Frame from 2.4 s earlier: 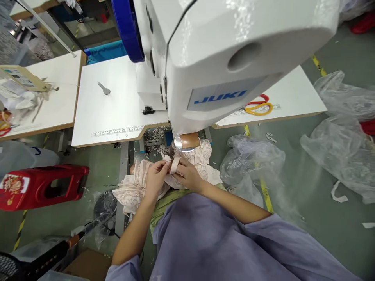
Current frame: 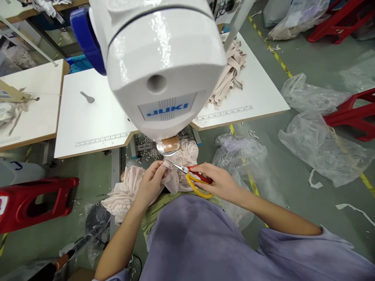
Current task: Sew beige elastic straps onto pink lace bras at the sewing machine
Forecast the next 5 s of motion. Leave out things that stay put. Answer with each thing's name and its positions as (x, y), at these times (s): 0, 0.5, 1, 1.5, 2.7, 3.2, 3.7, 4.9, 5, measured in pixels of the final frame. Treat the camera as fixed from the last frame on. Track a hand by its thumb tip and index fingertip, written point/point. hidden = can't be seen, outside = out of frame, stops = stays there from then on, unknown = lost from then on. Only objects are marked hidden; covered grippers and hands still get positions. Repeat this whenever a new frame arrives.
scissors with red and yellow handles: (192, 176) (183, 175) (202, 167) (222, 99) stops
pink lace bra: (179, 170) (176, 167) (179, 169) (181, 167) (185, 149) (185, 150) (181, 155) stops
left hand: (164, 165)/(167, 173) (163, 164)/(166, 169) (156, 163)/(159, 164) (156, 162)/(157, 164) (166, 150)/(166, 144) (166, 150)/(166, 144) (159, 151)/(161, 149) (161, 149)/(164, 146) (161, 156)/(166, 154)
right hand: (195, 181)/(189, 172) (185, 184)/(180, 170) (205, 169)/(198, 162) (199, 142)/(196, 140) (172, 122)/(170, 123) (172, 122)/(171, 124) unknown

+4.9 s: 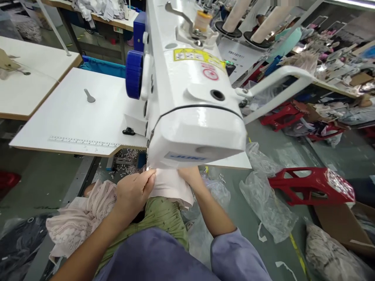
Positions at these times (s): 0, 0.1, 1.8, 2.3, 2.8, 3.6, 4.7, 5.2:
pink lace bra: (171, 185) (168, 187) hidden hidden (177, 230) (175, 202) (163, 199) (165, 202)
beige elastic strap: hidden hidden (197, 129) (191, 155) (181, 195) (170, 196) hidden hidden
left hand: (153, 174)/(155, 171) (151, 182)/(154, 180) unknown
right hand: (170, 155)/(166, 151) (174, 162)/(170, 159) (192, 138)/(193, 137) (188, 226)/(191, 217) (196, 177)/(189, 190) (170, 197)/(163, 201) unknown

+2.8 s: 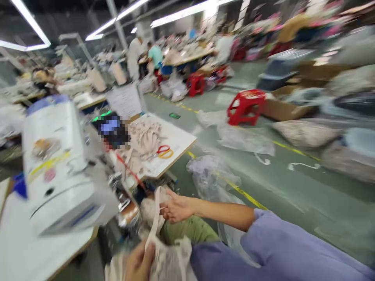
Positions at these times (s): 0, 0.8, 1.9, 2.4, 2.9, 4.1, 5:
pink lace bra: (167, 251) (152, 230) (142, 239) (142, 240) (143, 233) (142, 215) (143, 214)
beige elastic strap: (156, 219) (146, 230) hidden hidden hidden (133, 207) hidden
left hand: (155, 238)/(161, 245) (149, 239)/(149, 248) (129, 226)/(132, 217) (127, 221)/(130, 213) (128, 223)/(131, 215) (134, 228)/(123, 219) (144, 221)/(133, 209)
right hand: (159, 192)/(163, 207) (139, 234)/(140, 242) unknown

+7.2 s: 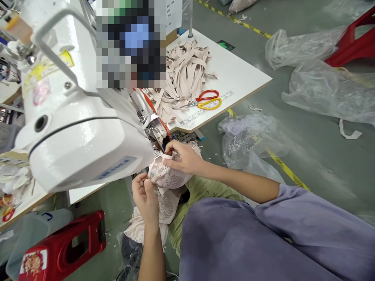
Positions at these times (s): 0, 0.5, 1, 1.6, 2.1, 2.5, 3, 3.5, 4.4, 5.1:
pink lace bra: (169, 175) (187, 184) (174, 197) (182, 175) (183, 180) (179, 177) (174, 174) (175, 178) stops
beige elastic strap: (155, 160) (169, 168) (143, 201) (135, 198) (175, 187) (175, 186) (174, 185) (180, 181) stops
left hand: (146, 179)/(146, 174) (158, 187)/(163, 185) (116, 191)/(121, 198) (99, 195)/(102, 201) (179, 189)/(182, 197) (187, 192)/(188, 188) (173, 187)/(176, 185) (179, 193)/(181, 195) (178, 189)/(178, 182) (179, 188)/(180, 184)
right hand: (162, 162)/(167, 154) (176, 171)/(175, 169) (192, 186)/(191, 187) (198, 166)/(197, 163) (178, 188)/(177, 188) (183, 162)/(184, 166) (177, 188)/(178, 185) (188, 188)/(190, 188) (180, 186)/(181, 188) (185, 187)/(184, 188)

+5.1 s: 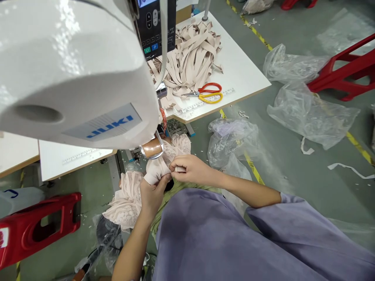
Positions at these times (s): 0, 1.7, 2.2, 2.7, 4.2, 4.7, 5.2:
pink lace bra: (163, 164) (161, 166) (141, 165) (144, 162) (170, 155) (171, 152) (163, 152)
right hand: (174, 173)/(174, 174) (171, 166)/(167, 160) (158, 147)/(158, 151) (156, 147)/(151, 145) unknown

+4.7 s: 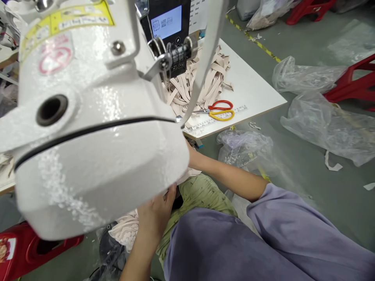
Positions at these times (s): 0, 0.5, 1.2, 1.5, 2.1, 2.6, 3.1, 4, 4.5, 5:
scissors with red and yellow handles: (214, 111) (214, 111) (214, 111) (214, 111) (214, 111) (214, 111) (214, 111) (224, 133) (193, 199) (198, 204)
pink lace bra: (185, 175) (175, 174) (177, 174) (169, 179) (200, 192) (185, 183) (186, 184) (175, 188) (177, 187) (174, 190)
beige elastic strap: hidden hidden hidden hidden (195, 180) (180, 192) (178, 192) (160, 194) (162, 195) (163, 198)
left hand: (168, 188)/(162, 170) (172, 182)/(161, 165) (168, 184)/(153, 167) (185, 197)/(155, 179) (192, 217)/(185, 197) (186, 192)/(188, 204) (179, 195)/(184, 201) (162, 195)/(165, 200) (165, 195)/(170, 202) (159, 198)/(163, 202)
right hand: (160, 145)/(154, 141) (160, 143)/(154, 138) (159, 144)/(153, 134) (178, 171)/(178, 160) (198, 190)/(205, 195) (188, 193)/(187, 193) (183, 196)/(179, 187) (226, 141)/(223, 133) (197, 207)/(190, 195) (204, 216)/(194, 200)

